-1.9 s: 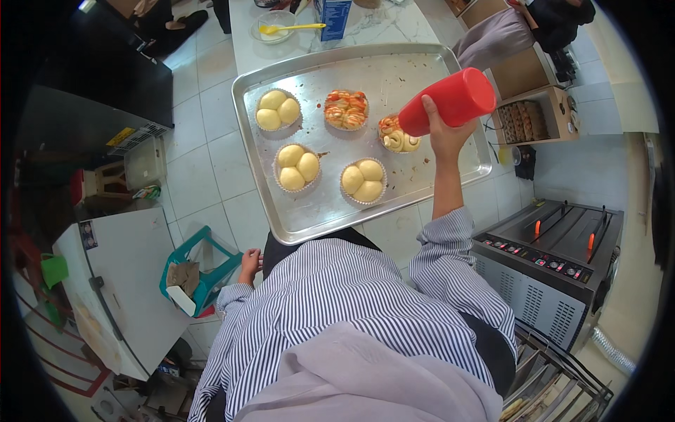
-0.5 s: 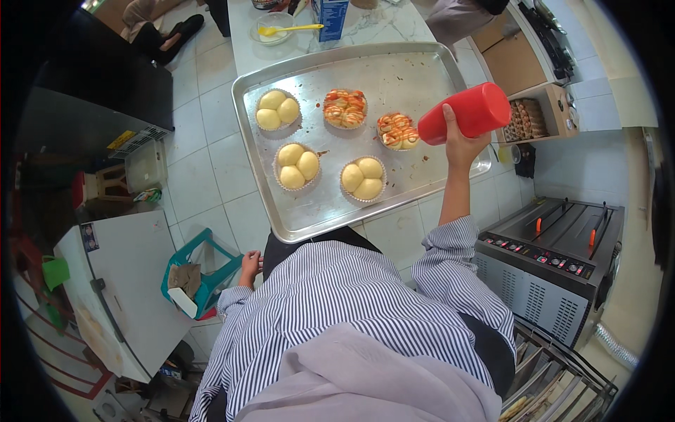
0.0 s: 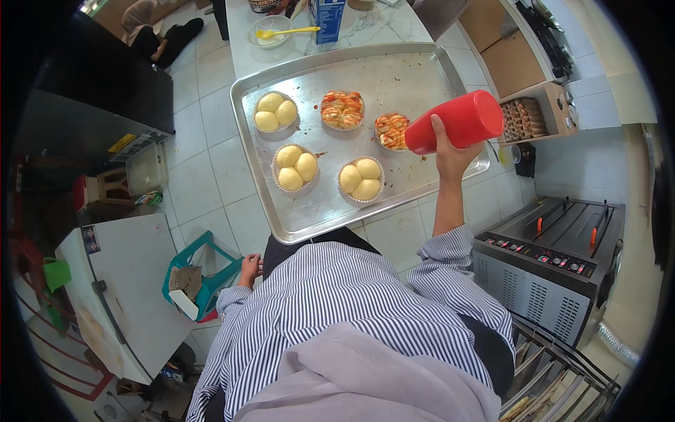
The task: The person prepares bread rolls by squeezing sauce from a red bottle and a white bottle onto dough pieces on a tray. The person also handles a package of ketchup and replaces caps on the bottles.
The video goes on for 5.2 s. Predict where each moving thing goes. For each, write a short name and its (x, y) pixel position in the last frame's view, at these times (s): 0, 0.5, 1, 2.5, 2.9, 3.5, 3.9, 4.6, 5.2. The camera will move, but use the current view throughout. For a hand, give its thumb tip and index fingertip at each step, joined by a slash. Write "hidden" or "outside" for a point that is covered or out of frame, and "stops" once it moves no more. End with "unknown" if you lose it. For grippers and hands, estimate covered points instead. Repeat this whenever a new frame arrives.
red squeeze bottle: (455, 122) (466, 136) (219, 120) (235, 5) stops
white squeeze bottle: hidden hidden outside outside outside hidden (316, 151) (377, 193) (445, 132)
left hand: (260, 250)/(259, 250) (223, 198)/(213, 190) (220, 119)/(211, 86) outside outside unknown
right hand: (437, 113)/(463, 105) (491, 129)/(475, 120) (274, 123)/(239, 126) (407, 333)/(417, 317) (401, 334)/(412, 321) (334, 120)/(362, 106) (382, 160)/(353, 123) (422, 178)/(398, 154) (478, 118)/(448, 86)

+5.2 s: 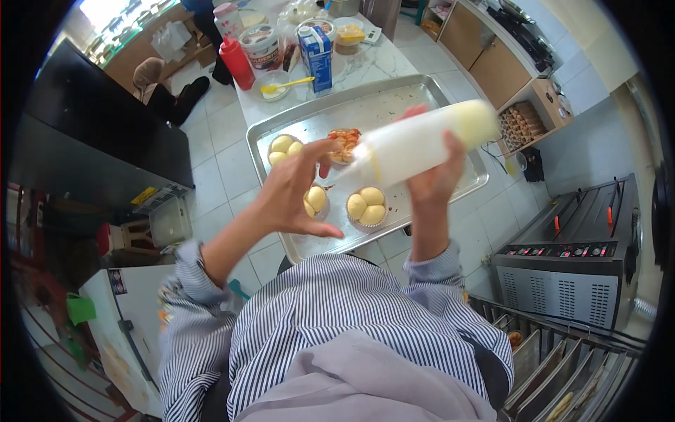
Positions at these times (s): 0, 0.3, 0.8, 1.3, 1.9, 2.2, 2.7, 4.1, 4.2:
white squeeze bottle: (424, 145) (476, 112) (371, 94) (395, 107) (356, 98) (353, 94) (369, 92) (377, 99) (369, 97)
left hand: (342, 233)/(341, 162) (279, 226)/(259, 191) (254, 222)/(233, 197) (252, 195)/(247, 166) (229, 182)/(227, 159) (226, 180)/(225, 159) (229, 179)/(229, 157) (235, 183)/(234, 161) (236, 183)/(235, 161)
right hand: (452, 127)/(423, 106) (443, 97)/(458, 73) (358, 93)/(392, 65) (380, 104)/(415, 82) (351, 95)/(375, 81) (348, 90)/(371, 80) (366, 88)/(391, 77) (373, 93)/(402, 83) (364, 93)/(394, 83)

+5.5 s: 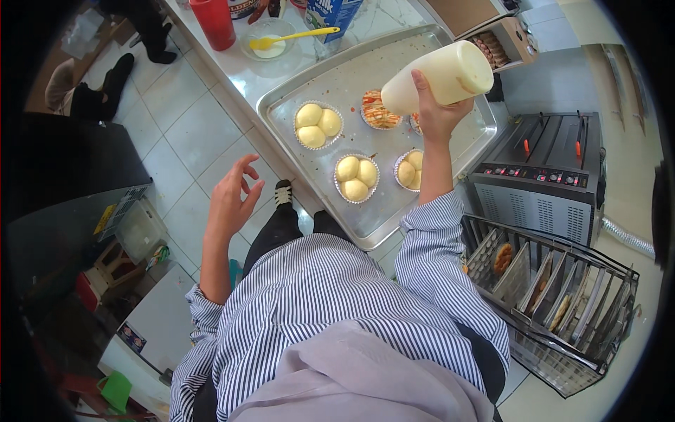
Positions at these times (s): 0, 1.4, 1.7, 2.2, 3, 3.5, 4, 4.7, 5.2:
white squeeze bottle: (437, 79) (438, 94) (451, 102) (483, 122) (495, 122) (498, 93) (462, 84) (468, 75) (474, 77)
left hand: (261, 181)/(255, 155) (259, 185)/(254, 158) (260, 184)/(255, 158) (266, 183)/(258, 158) (287, 202)/(276, 195) (270, 223)/(263, 220) (277, 246)/(271, 245) stops
right hand: (417, 70)/(450, 59) (420, 83)/(452, 75) (436, 87)/(468, 84) (500, 134)/(492, 118) (505, 124)/(496, 103) (482, 87)/(498, 78) (439, 88)/(448, 77) (448, 74)/(457, 68) (453, 75)/(462, 68)

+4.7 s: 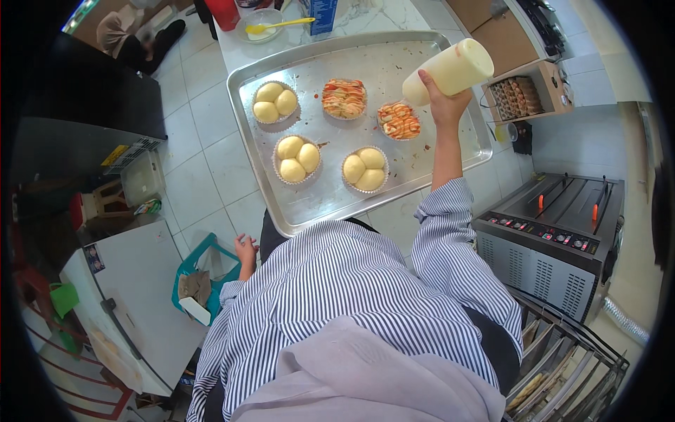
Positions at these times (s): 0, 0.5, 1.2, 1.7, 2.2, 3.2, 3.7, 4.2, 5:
white squeeze bottle: (447, 73) (453, 74) (448, 83) (457, 90) (468, 92) (470, 101) (470, 110) (477, 138) (180, 46)
left hand: (249, 232)/(244, 231) (248, 230)/(243, 227) (249, 234)/(245, 232) (251, 233)/(246, 230) (251, 233)/(247, 231) (251, 232)/(247, 230) (252, 232)/(248, 231) (225, 209)/(219, 204) (197, 46)/(172, 22)
right hand: (421, 69)/(435, 64) (427, 69)/(441, 65) (423, 79)/(439, 72) (429, 85)/(449, 77) (440, 87)/(459, 78) (442, 98)/(460, 89) (443, 105)/(462, 98) (487, 127)/(483, 122) (334, 163)/(314, 148)

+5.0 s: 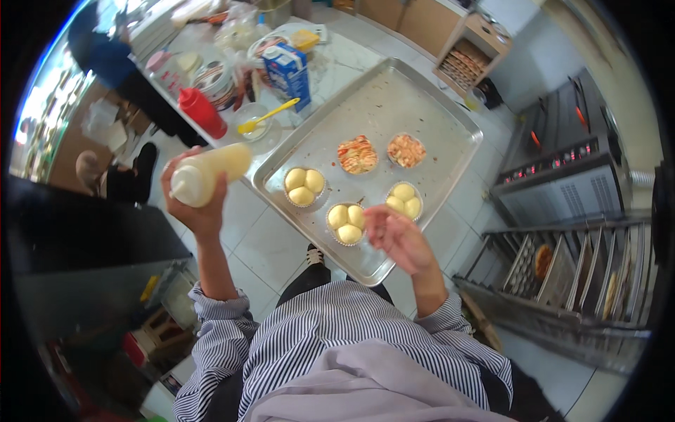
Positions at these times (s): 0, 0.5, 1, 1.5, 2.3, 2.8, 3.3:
red squeeze bottle: (202, 113) (202, 113) (202, 113) (202, 113) (243, 239) (426, 153) (410, 128)
white squeeze bottle: (210, 173) (233, 147) stops
left hand: (223, 167)/(185, 151) (242, 130)/(219, 122) (125, 98)/(90, 106) (196, 107)/(162, 103) (253, 265)/(223, 222) (310, 247)/(277, 183) (290, 243)/(269, 195)
right hand: (391, 214)/(367, 210) (475, 237)/(464, 225) (493, 239)/(486, 227) (496, 247)/(491, 236) (296, 215)/(257, 202) (443, 142)/(431, 124) (387, 126)/(411, 109)

